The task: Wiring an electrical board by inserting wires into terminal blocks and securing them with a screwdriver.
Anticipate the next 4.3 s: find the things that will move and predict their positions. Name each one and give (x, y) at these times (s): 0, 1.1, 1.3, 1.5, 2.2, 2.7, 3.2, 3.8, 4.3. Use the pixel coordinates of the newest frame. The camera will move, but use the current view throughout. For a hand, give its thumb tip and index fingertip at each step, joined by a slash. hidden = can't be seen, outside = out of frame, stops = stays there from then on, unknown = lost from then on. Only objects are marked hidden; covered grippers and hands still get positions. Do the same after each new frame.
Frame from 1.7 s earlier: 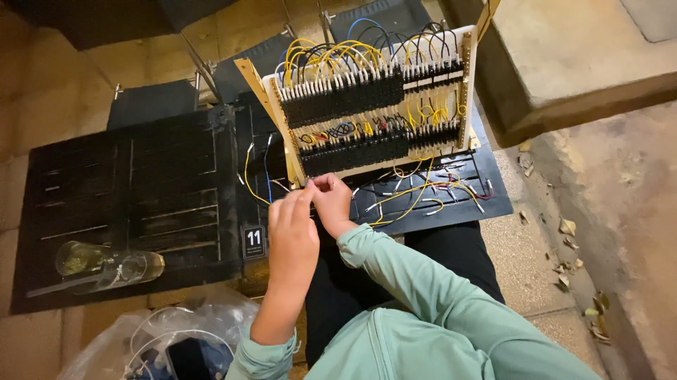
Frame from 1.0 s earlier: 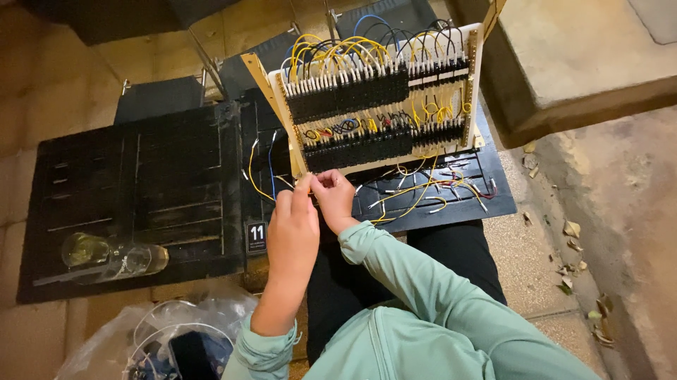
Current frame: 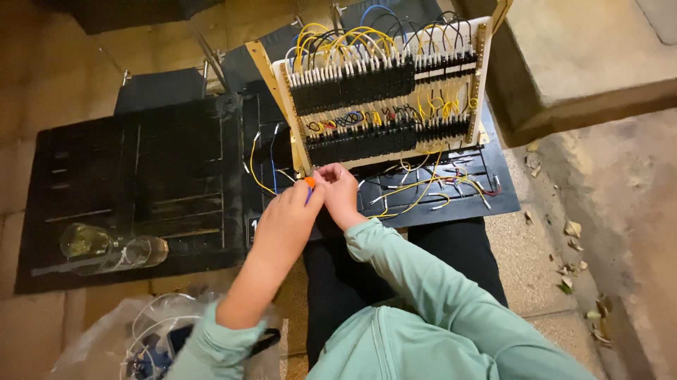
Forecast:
orange and blue screwdriver: (309, 185) (319, 217) (318, 197) (330, 186) (358, 173) (356, 174) (357, 174) (357, 177) (362, 173)
left hand: (308, 196)/(318, 189) (319, 222)/(308, 216) (322, 202)/(311, 200) (338, 193)/(328, 190) (368, 194)/(372, 175) (367, 190)/(358, 171) (368, 186)/(351, 160) (375, 192)/(370, 168) (373, 177)/(353, 155)
right hand: (315, 174)/(318, 173) (353, 176)/(349, 175) (351, 174)/(350, 169) (358, 168)/(352, 166) (352, 171)/(349, 166) stops

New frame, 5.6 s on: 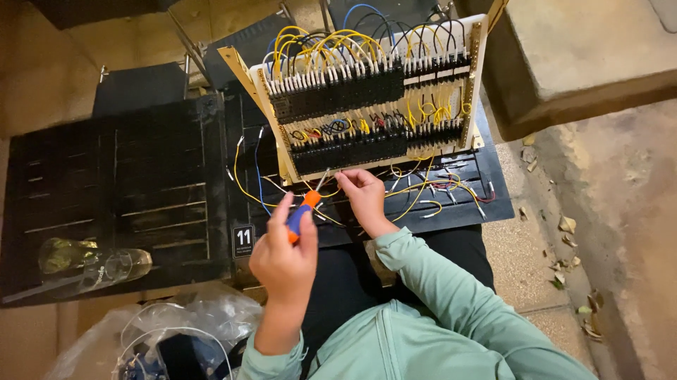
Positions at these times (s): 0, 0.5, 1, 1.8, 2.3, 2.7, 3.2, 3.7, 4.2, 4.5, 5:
orange and blue screwdriver: (307, 206) (312, 215) (316, 207) (340, 203) (343, 204) stops
left hand: (309, 214)/(289, 195) (309, 219)/(296, 202) (316, 215)/(305, 201) (354, 215)/(344, 210) (358, 216)/(347, 209) (357, 215)/(345, 209) (350, 221)/(355, 216) (352, 226)/(362, 216) (354, 226)/(364, 223) (360, 229)/(365, 219) (352, 226)/(363, 220)

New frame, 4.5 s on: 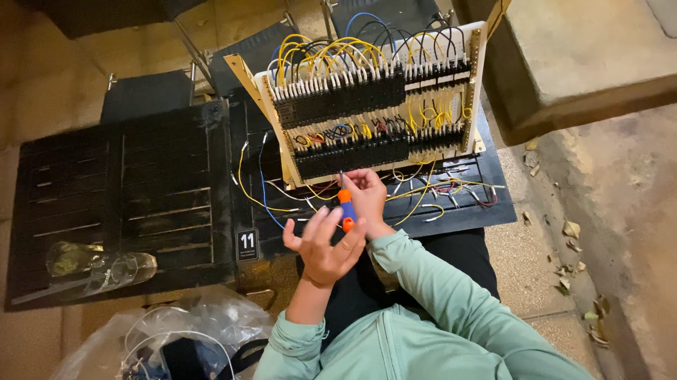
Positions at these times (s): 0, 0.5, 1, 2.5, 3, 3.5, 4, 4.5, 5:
orange and blue screwdriver: (346, 204) (346, 202) (341, 198) (344, 205) (345, 205) (346, 204) (345, 207) (301, 207) (301, 206)
left hand: (360, 233)/(365, 222) (352, 229)/(363, 223) (348, 227)/(359, 215) (354, 231)/(366, 225) (360, 233)/(365, 220) (348, 222)/(363, 215) (352, 229)/(361, 220) (304, 225)/(297, 220) (305, 226)/(298, 220)
right hand: (338, 177)/(346, 173) (339, 177)/(345, 174) (339, 177)/(346, 174) (340, 177)/(347, 175) (342, 176)/(348, 174) (341, 176)/(347, 174) (342, 187)/(344, 180) outside/(362, 332) (449, 331)/(453, 284)

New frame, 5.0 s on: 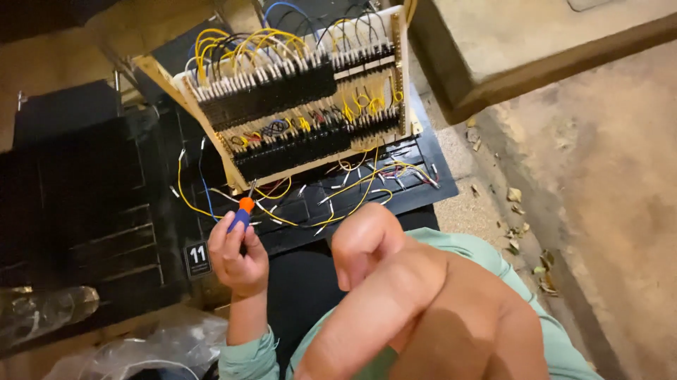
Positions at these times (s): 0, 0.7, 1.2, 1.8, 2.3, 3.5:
left hand: (250, 230)/(241, 225) (252, 233)/(243, 229) (264, 228)/(258, 223) (263, 229)/(259, 218) (256, 227)/(243, 214) (250, 220)/(222, 194)
right hand: (366, 315)/(353, 269) (436, 272)/(418, 260) (415, 190)/(412, 180) (381, 213)/(379, 209) (381, 203)/(379, 195) (307, 189)/(310, 188)

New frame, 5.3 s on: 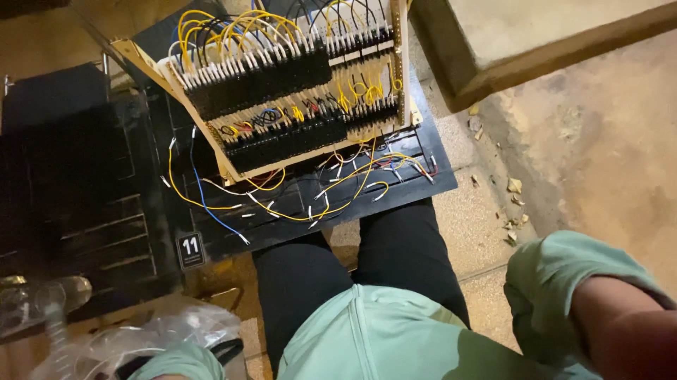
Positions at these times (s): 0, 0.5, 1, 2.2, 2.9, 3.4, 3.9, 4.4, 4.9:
orange and blue screwdriver: hidden hidden (226, 354) (322, 243) (324, 219) (286, 227) (253, 220) (243, 193) (243, 191)
dark red wire with white ferrule: (397, 165) (397, 165) (397, 165) (380, 168) (361, 158) (315, 208) (277, 209) (261, 190) (261, 187)
right hand: (614, 303)/(597, 280) (629, 312)/(599, 279) (411, 168)/(408, 156) (377, 170)/(383, 167) (366, 149)/(366, 151) (321, 213)/(316, 207) (285, 213)/(281, 211) (258, 193)/(259, 186) (260, 186)/(259, 182)

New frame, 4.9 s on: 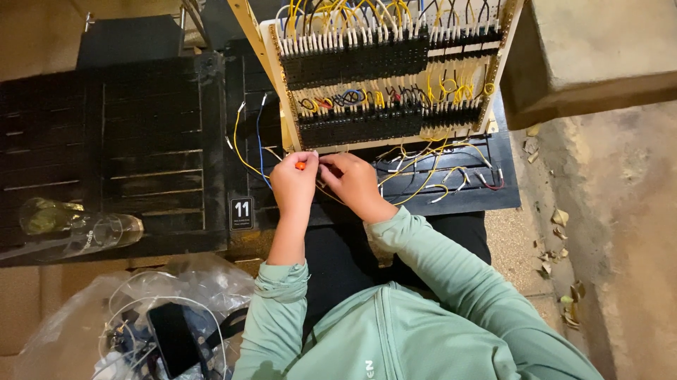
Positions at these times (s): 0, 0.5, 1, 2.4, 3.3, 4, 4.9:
orange and blue screwdriver: (300, 166) (302, 163) (303, 165) (285, 189) (313, 178) stops
left hand: (316, 156)/(314, 156) (315, 154)/(312, 157) (316, 157)/(313, 161) (288, 189)/(275, 194) (328, 193)/(324, 177) (313, 199)/(309, 186) (318, 194)/(311, 187)

